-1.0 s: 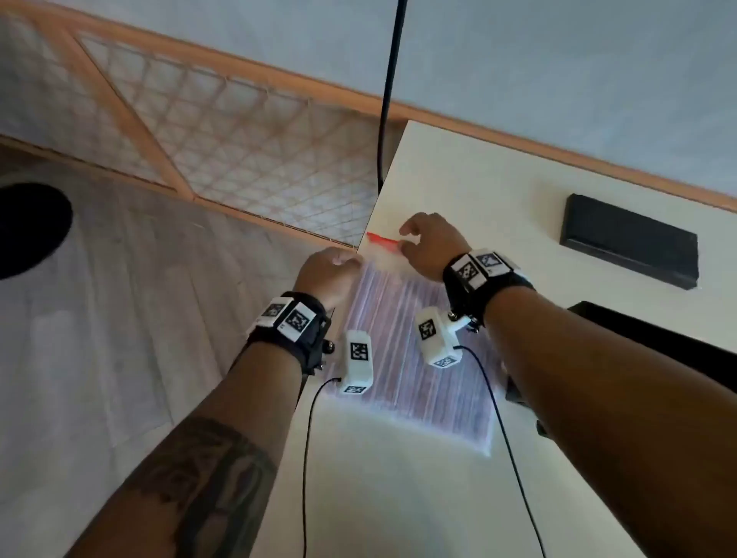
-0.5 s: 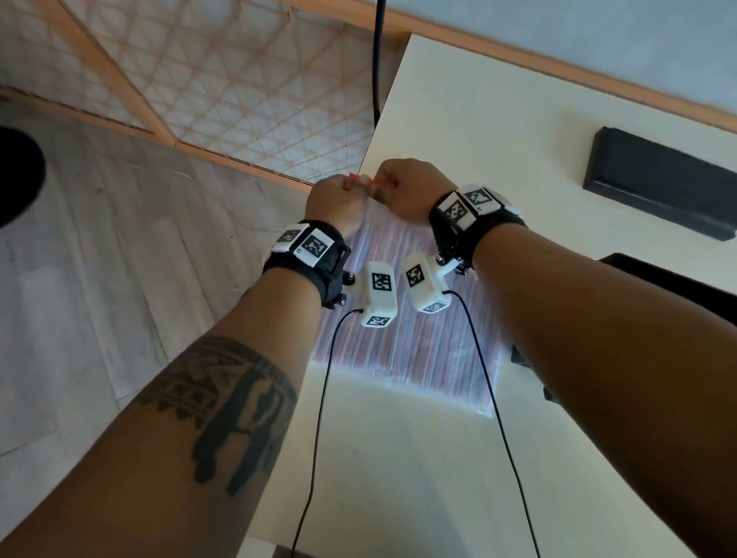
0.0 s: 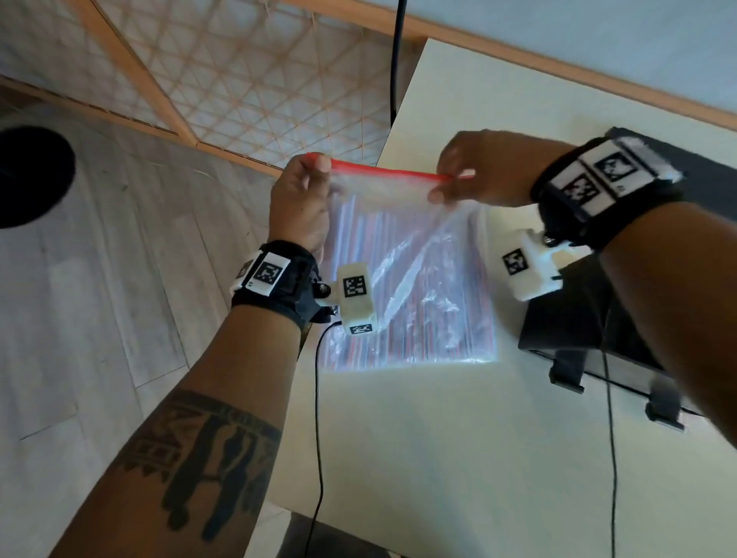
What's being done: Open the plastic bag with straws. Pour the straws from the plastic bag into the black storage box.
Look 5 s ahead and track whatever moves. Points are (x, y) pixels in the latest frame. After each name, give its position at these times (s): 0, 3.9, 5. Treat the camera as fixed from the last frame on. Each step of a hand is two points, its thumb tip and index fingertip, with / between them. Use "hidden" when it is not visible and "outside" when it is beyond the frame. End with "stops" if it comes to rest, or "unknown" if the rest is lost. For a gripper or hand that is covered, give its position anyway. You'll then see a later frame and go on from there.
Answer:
clear zip bag with red seal: (405, 267) (450, 317) outside
bunch of striped straws: (409, 288) (463, 257) outside
left hand: (328, 159)/(331, 170) (470, 386)/(446, 315) outside
right hand: (422, 195)/(443, 199) (414, 335)/(415, 322) outside/(729, 235)

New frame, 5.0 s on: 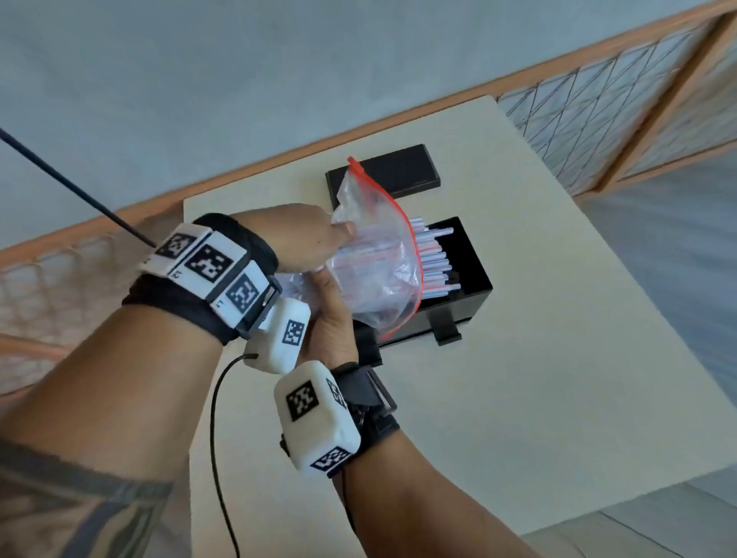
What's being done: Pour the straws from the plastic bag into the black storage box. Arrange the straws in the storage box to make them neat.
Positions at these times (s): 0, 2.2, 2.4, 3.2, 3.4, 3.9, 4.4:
clear zip bag with red seal: (363, 259) hidden (121, 311) (254, 323) (254, 329) stops
bunch of striped straws: (391, 265) (381, 281) (381, 281) (381, 281) (381, 281) (371, 280) (367, 281)

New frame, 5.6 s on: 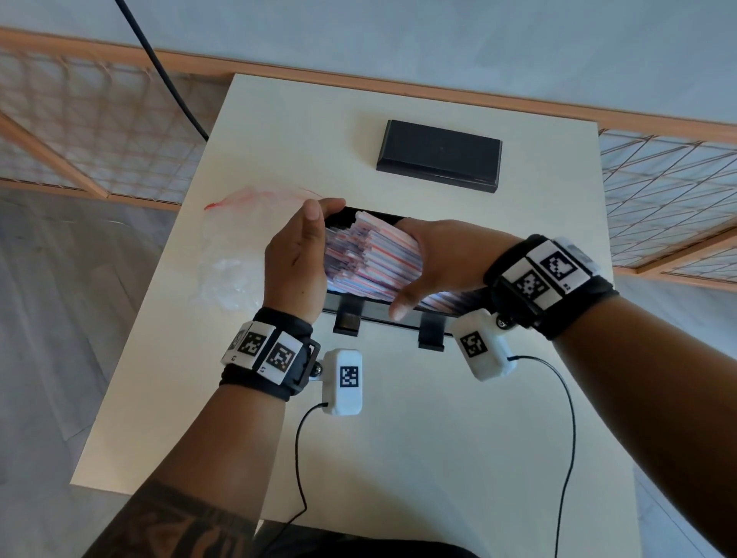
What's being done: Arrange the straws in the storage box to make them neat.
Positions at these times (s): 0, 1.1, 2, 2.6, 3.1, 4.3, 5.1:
left hand: (302, 203)/(343, 204) (314, 205)/(340, 194) (307, 203)/(355, 185) (306, 216)/(321, 165) (313, 211)/(348, 195) (313, 215)/(349, 190) (317, 217)/(357, 194)
right hand: (389, 318)/(382, 243) (385, 317)/(368, 248) (391, 310)/(373, 255) (383, 315)/(368, 258) (382, 320)/(378, 238) (377, 309)/(354, 262) (382, 311)/(370, 259)

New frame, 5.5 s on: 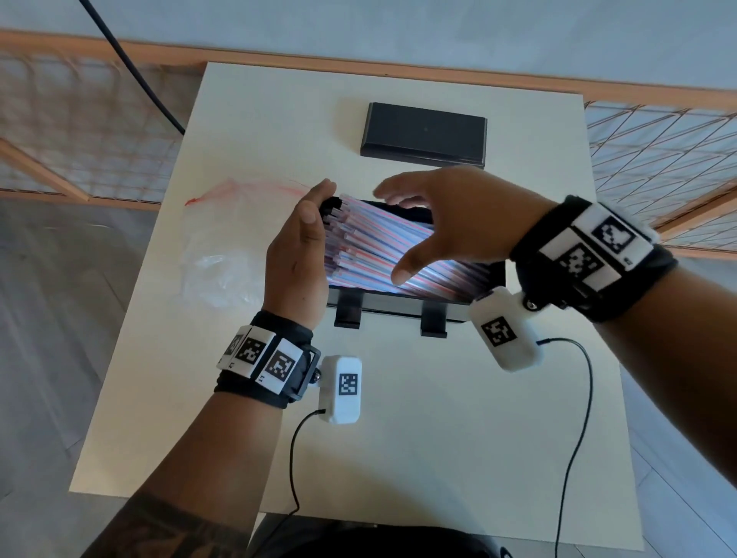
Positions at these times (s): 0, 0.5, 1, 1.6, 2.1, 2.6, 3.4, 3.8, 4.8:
bunch of striped straws: (391, 251) (394, 254) (386, 260) (391, 261) (393, 268) (389, 269) (406, 276) (402, 269) (394, 271)
left hand: (295, 208)/(332, 177) (317, 205)/(341, 182) (326, 210)/(343, 190) (327, 209)/(349, 185) (331, 224)/(347, 201) (325, 233)/(344, 211) (319, 235)/(332, 207) (325, 238)/(344, 209) (358, 238)/(353, 211)
right hand: (388, 285)/(377, 200) (381, 312)/(382, 231) (367, 314)/(352, 257) (373, 313)/(359, 274) (373, 315)/(360, 275) (368, 323)/(359, 274) (382, 286)/(379, 225) (383, 331)/(385, 254) (361, 337)/(361, 291)

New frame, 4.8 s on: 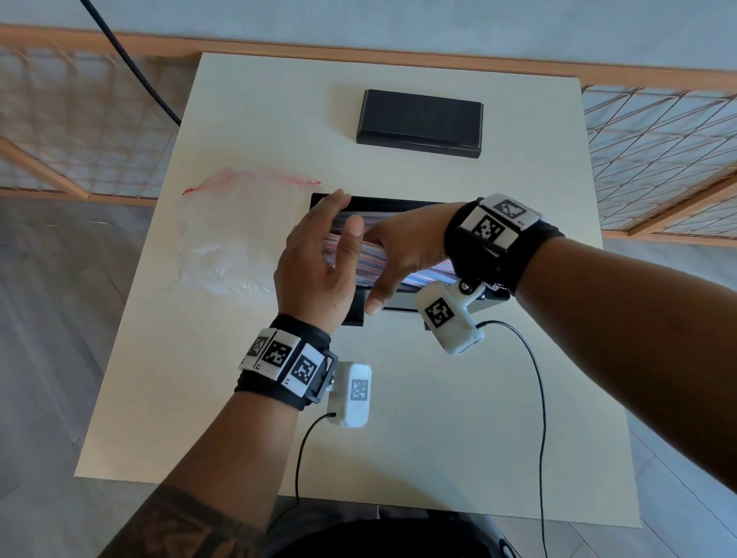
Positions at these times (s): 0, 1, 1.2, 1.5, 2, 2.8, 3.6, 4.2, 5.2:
bunch of striped straws: (389, 251) (386, 252) (387, 254) (388, 254) (389, 253) (398, 261) (404, 262) (402, 253) (406, 257)
left hand: (351, 216)/(347, 193) (337, 217)/(338, 197) (333, 219)/(338, 197) (330, 222)/(334, 192) (327, 228)/(335, 205) (326, 237)/(335, 216) (315, 259)/(336, 219) (352, 243)/(351, 210) (349, 280)/(369, 226)
right hand: (357, 316)/(358, 274) (355, 305)/(348, 276) (354, 303)/(347, 276) (359, 304)/(349, 271) (356, 306)/(348, 266) (357, 304)/(362, 271) (358, 287)/(364, 240) (448, 265)/(449, 224) (453, 282)/(440, 226)

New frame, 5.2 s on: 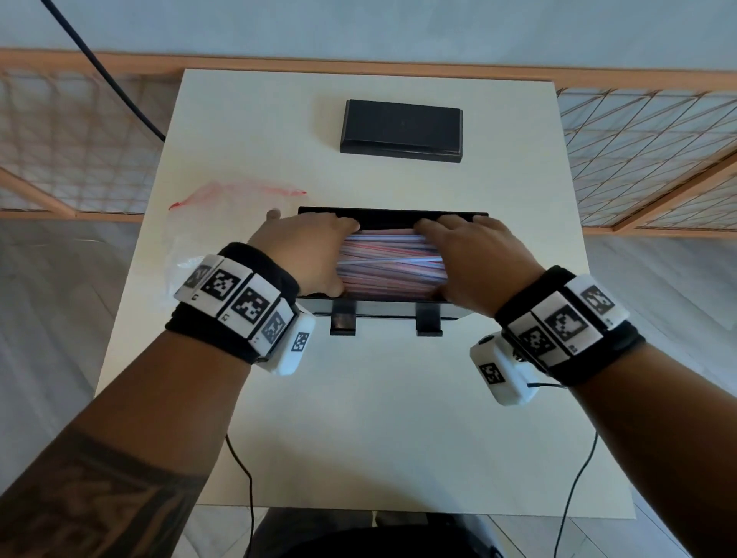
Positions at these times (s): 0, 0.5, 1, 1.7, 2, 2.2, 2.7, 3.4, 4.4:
left hand: (336, 288)/(353, 234) (335, 287)/(350, 241) (367, 255)/(356, 232) (331, 283)/(354, 239) (370, 304)/(367, 233) (379, 280)/(363, 236) (335, 293)/(348, 244) (391, 300)/(362, 227) (324, 237)/(318, 204)
right hand: (438, 285)/(423, 231) (425, 289)/(426, 247) (422, 278)/(432, 226) (434, 294)/(427, 246) (423, 294)/(415, 242) (411, 291)/(417, 234) (436, 294)/(418, 235) (404, 292)/(415, 229) (470, 254)/(476, 229)

